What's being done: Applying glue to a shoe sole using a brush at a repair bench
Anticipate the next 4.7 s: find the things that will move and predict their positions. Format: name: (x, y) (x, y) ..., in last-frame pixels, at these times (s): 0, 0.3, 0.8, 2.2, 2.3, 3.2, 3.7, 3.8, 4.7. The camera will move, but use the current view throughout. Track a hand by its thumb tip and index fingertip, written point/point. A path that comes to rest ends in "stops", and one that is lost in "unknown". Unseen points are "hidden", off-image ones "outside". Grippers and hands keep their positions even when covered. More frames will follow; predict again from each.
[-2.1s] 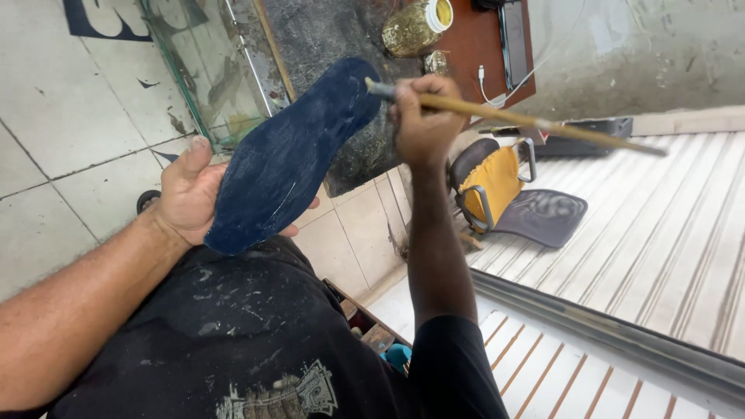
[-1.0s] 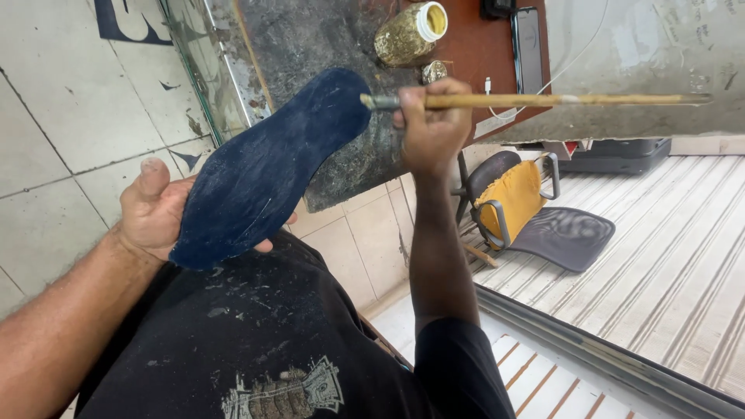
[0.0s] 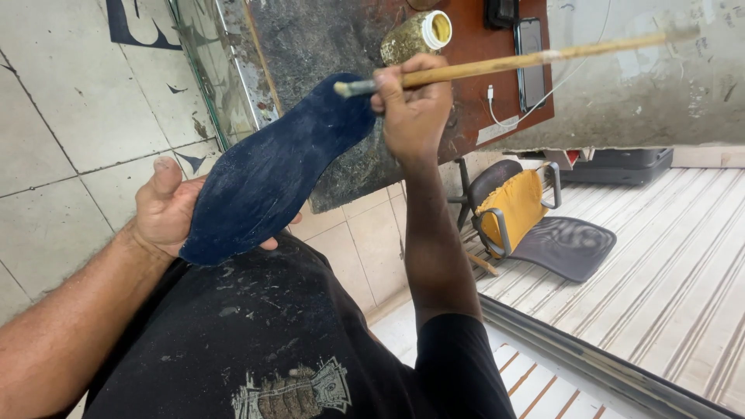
dark blue shoe sole: (274, 172) (278, 178) (283, 178) (284, 195) (286, 193) (282, 189) (285, 187) stops
long wooden glue brush: (512, 62) (517, 77) (525, 144) (603, 157) (636, 98) (591, 83) (473, 154) (491, 154) (538, 155)
left hand: (166, 160)/(272, 179) (167, 163)/(275, 180) (170, 161)/(274, 184) (159, 162)/(285, 174) (151, 160)/(282, 171) (155, 166)/(275, 165) (165, 170)/(270, 158) (162, 165)/(271, 159) (157, 162)/(275, 163)
right hand: (377, 70)/(392, 72) (394, 72)/(406, 73) (417, 114)/(433, 119) (489, 100)/(491, 111) (528, 59)/(522, 58) (560, 41)/(550, 52) (368, 167)/(388, 155) (391, 151)/(406, 147) (421, 136)/(436, 140)

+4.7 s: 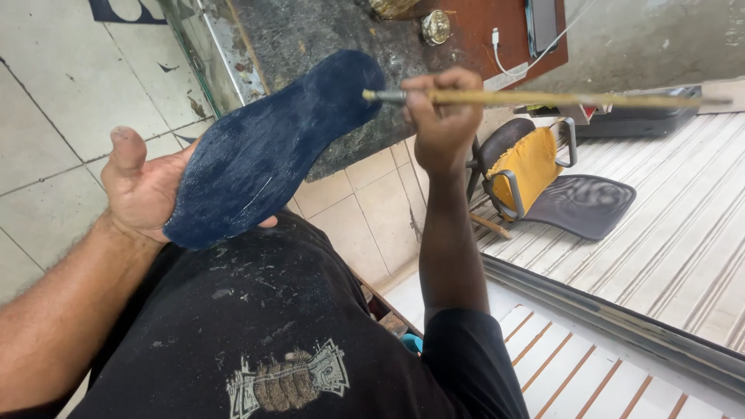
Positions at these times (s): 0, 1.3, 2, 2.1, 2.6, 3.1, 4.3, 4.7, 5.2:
dark blue shoe sole: (270, 151) (266, 149) (274, 152) (271, 153) (272, 149) (263, 150) (260, 157) (266, 153) (243, 184)
long wooden glue brush: (545, 99) (523, 40) (553, 72) (549, 93) (521, 132) (476, 74) (388, 168) (376, 219) (321, 303)
left hand: (121, 131)/(254, 128) (122, 128)/(254, 124) (127, 130)/(259, 128) (125, 133)/(259, 128) (131, 126)/(259, 126) (133, 130)/(256, 126) (117, 126)/(254, 117) (115, 120)/(253, 118) (99, 125)/(258, 127)
right hand: (414, 89)/(429, 91) (381, 42)/(397, 44) (416, 73)/(432, 75) (417, 85)/(433, 91) (397, 116)/(412, 120) (348, 77)/(366, 78) (328, 155)/(340, 174) (334, 193)/(340, 205) (299, 281)/(282, 271)

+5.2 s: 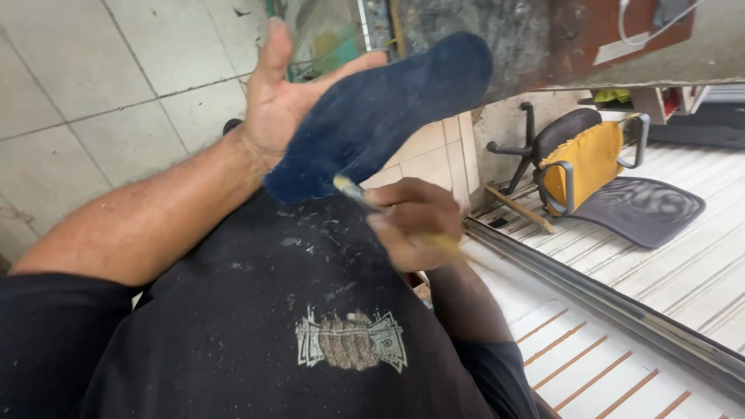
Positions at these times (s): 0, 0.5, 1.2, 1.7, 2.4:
dark blue shoe sole: (372, 116) (366, 135) (183, 199) outside hidden
long wooden glue brush: (436, 241) (372, 134) (140, 228) outside outside
left hand: (272, 34)/(390, 62) (271, 37)/(387, 70) outside/(195, 118) outside unknown
right hand: (419, 216)/(399, 207) (422, 186)/(434, 158) (267, 229)/(205, 89) outside (210, 14)/(231, 18)

